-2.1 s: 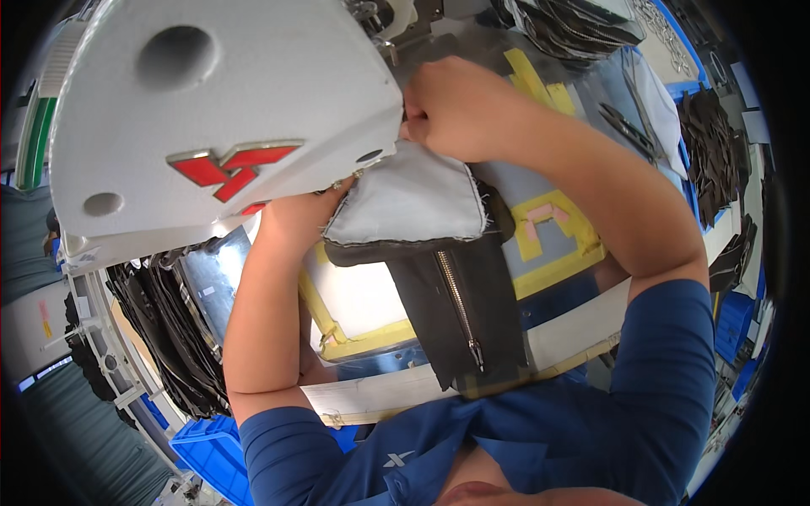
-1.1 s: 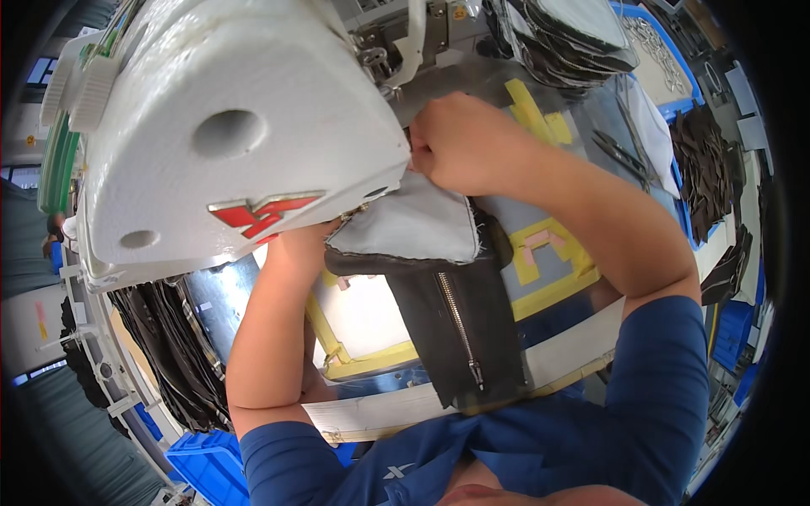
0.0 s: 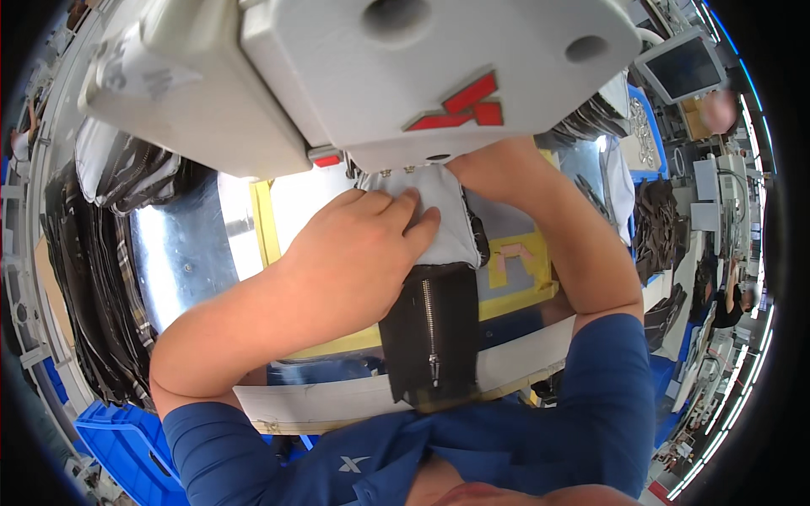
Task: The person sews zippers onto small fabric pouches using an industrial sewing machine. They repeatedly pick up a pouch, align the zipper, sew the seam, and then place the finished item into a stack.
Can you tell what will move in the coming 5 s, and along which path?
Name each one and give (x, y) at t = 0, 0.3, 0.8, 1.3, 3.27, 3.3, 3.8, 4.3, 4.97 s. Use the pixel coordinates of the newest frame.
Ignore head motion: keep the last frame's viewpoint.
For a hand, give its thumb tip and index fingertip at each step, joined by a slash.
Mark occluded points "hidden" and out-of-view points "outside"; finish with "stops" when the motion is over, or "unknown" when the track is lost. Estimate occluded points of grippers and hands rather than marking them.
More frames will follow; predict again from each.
black zippered fabric panel with pouch: (427, 278) (416, 283) (418, 283) (421, 281) (324, 310) (311, 311) (477, 457) (559, 398) (429, 309)
left hand: (385, 277)/(429, 211) (381, 278)/(404, 216) (386, 279)/(401, 218) (385, 288)/(398, 222) (66, 262)/(87, 267) (44, 280)/(57, 281) (458, 446)/(468, 419) unknown
right hand: (438, 144)/(426, 133) (426, 153)/(414, 136) (430, 157)/(425, 140) (415, 155)/(402, 133) (449, 332)/(452, 289) (446, 348)/(451, 311) (583, 429)/(532, 407) (452, 438)/(419, 419) (440, 373)/(420, 328)

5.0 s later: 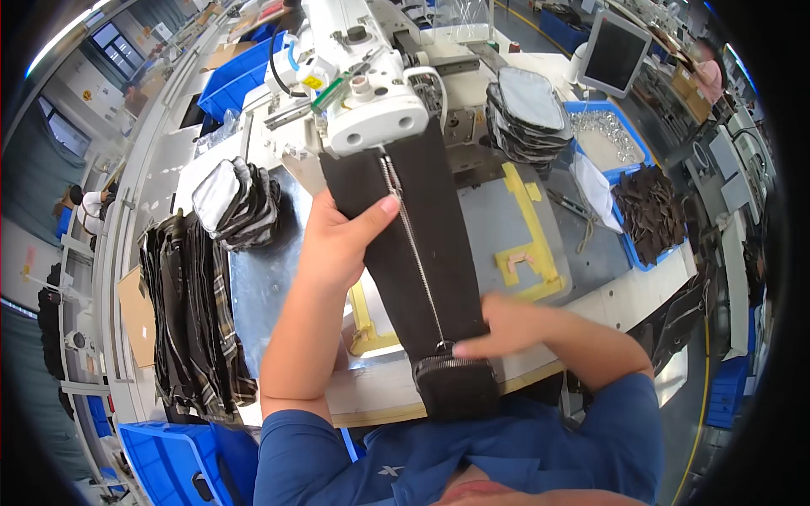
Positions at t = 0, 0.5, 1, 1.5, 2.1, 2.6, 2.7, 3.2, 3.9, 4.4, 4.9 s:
black zippered fabric panel with pouch: (424, 278) (439, 305) (454, 299) (454, 296) (462, 269) (458, 276) (458, 280) (440, 289) (434, 279) stops
left hand: (392, 202)/(394, 180) (442, 271)/(439, 235) (443, 303)/(453, 279) (443, 314)/(452, 284) (429, 304)/(447, 302) (424, 313)/(449, 309) (421, 317)/(446, 315) (431, 309)/(436, 330) (425, 311)/(430, 325) (430, 323)/(436, 334) (437, 324)/(422, 308)
right hand: (456, 352)/(439, 320) (442, 230)/(434, 208) (477, 301)/(464, 249) (467, 301)/(457, 249) (450, 282)/(445, 239) (455, 290)/(441, 259) (456, 303)/(441, 273) (440, 271)/(431, 237) (469, 279)/(458, 263) (463, 298)/(456, 286) (464, 302)/(460, 286)

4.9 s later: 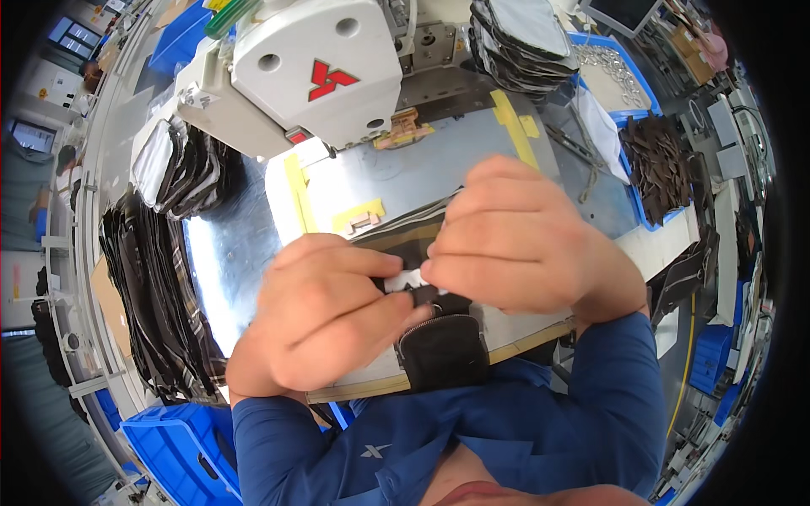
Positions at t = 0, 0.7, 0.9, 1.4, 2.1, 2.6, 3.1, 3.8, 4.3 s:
black zippered fabric panel with pouch: (411, 257) (413, 277) (414, 276) (417, 275) (425, 283) (415, 283) (418, 288) (416, 292) (427, 268)
left hand: (414, 314)/(391, 298) (380, 312)/(383, 279) (376, 301)/(384, 274) (379, 293)/(388, 272) (400, 296)/(390, 308) (330, 249)/(393, 194) (414, 247)/(409, 220) (419, 244)/(428, 228) (404, 155)/(401, 149)
right hand: (451, 283)/(445, 263) (456, 300)/(453, 287) (456, 302)/(452, 290) (456, 301)/(453, 288) (458, 306)/(451, 292) (437, 231)/(434, 209) (436, 239)/(430, 216) (438, 246)/(441, 234) (418, 164)/(415, 164)

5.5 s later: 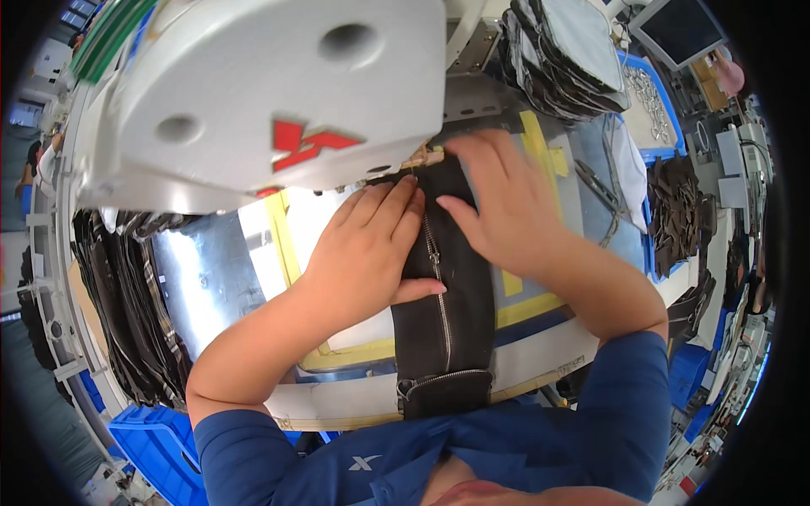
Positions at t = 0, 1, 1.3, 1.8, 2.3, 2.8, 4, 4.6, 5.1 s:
black zippered fabric panel with pouch: (443, 278) (441, 297) (440, 297) (437, 287) (441, 285) (444, 290) (441, 281) (419, 294) (412, 295)
small dark fabric tab: hidden hidden hidden hidden (646, 139) (428, 179) (417, 183) (393, 183) (387, 187)
left hand: (432, 287)/(415, 195) (425, 287)/(415, 195) (425, 288)/(415, 194) (418, 283)/(412, 192) (430, 282)/(419, 203) (436, 289)/(438, 235) (429, 272)/(414, 203) (407, 271)/(382, 196) (404, 277)/(379, 200)
right hand: (444, 211)/(455, 176) (437, 273)/(435, 203) (435, 267)/(435, 203) (657, 160)/(664, 150) (645, 147)/(647, 133) (456, 197)/(436, 179) (445, 207)/(435, 195) (416, 206)/(409, 190) (409, 213)/(403, 196)

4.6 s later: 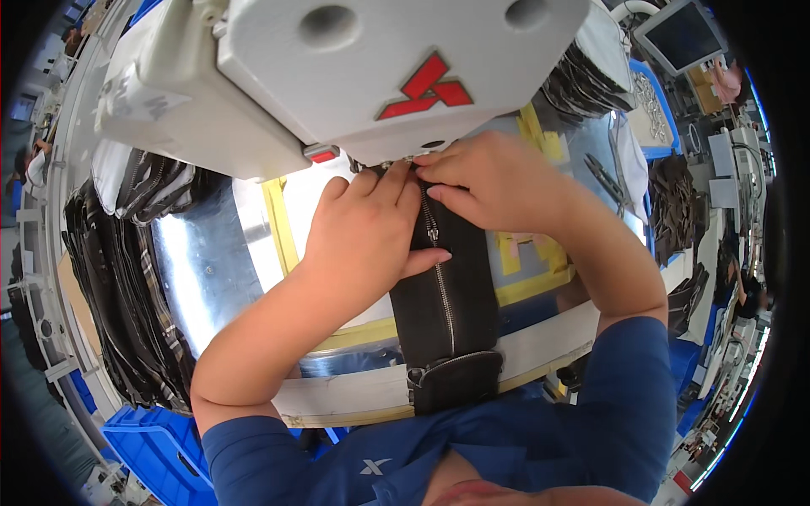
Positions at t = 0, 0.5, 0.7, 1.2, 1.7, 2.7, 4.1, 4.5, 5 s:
black zippered fabric panel with pouch: (443, 281) (437, 281) (435, 284) (438, 285) (440, 279) (459, 271) (467, 279) stops
small dark fabric tab: (418, 170) (412, 173) (409, 173) (412, 170) hidden hidden (445, 171) (446, 164) (442, 158)
left hand: (429, 258)/(407, 182) (427, 264)/(404, 186) (424, 265)/(401, 186) (424, 265)/(403, 183) (421, 269)/(412, 180) (443, 266)/(435, 188) (445, 269)/(445, 193) (451, 264)/(445, 182) (446, 265)/(440, 183)
right hand: (442, 193)/(433, 177) (435, 200)/(428, 183) (432, 200)/(424, 182) (438, 203)/(427, 181) (434, 214)/(427, 187) (653, 128)/(653, 125) (464, 183)/(463, 174) (459, 163)/(457, 156) (473, 193)/(454, 163)

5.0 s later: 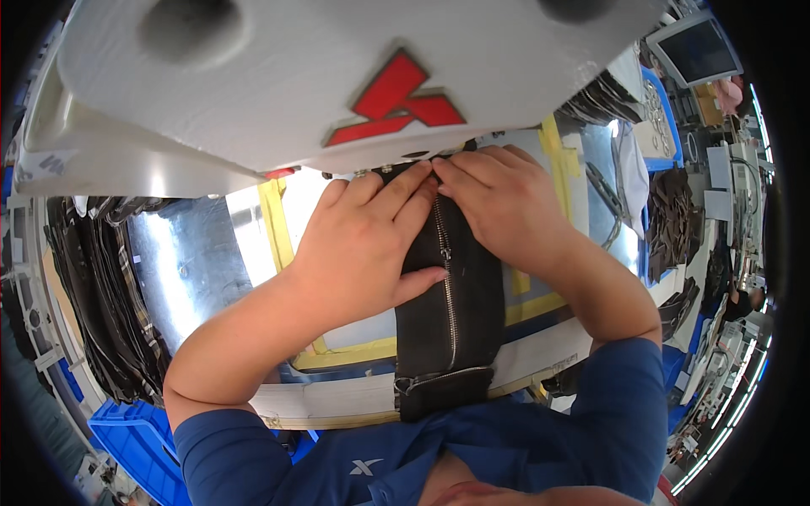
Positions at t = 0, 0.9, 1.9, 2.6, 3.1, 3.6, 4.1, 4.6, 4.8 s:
black zippered fabric panel with pouch: (449, 288) (446, 289) (411, 286) (415, 297) (417, 302) (416, 300) (416, 298) (413, 316) (412, 300)
left hand: (428, 273)/(426, 186) (417, 259)/(415, 180) (393, 255)/(382, 181) (414, 277)/(390, 175) (419, 283)/(384, 174) (417, 276)/(380, 166) (416, 273)/(383, 171) (390, 285)/(375, 167) (373, 308)/(374, 190)
right hand: (463, 198)/(443, 164) (449, 189)/(435, 165) (421, 196)/(414, 179) (398, 258)/(411, 170) (398, 255)/(409, 169) (402, 252)/(411, 168) (402, 251)/(411, 164) (410, 292)/(421, 272) (442, 282)/(450, 271)

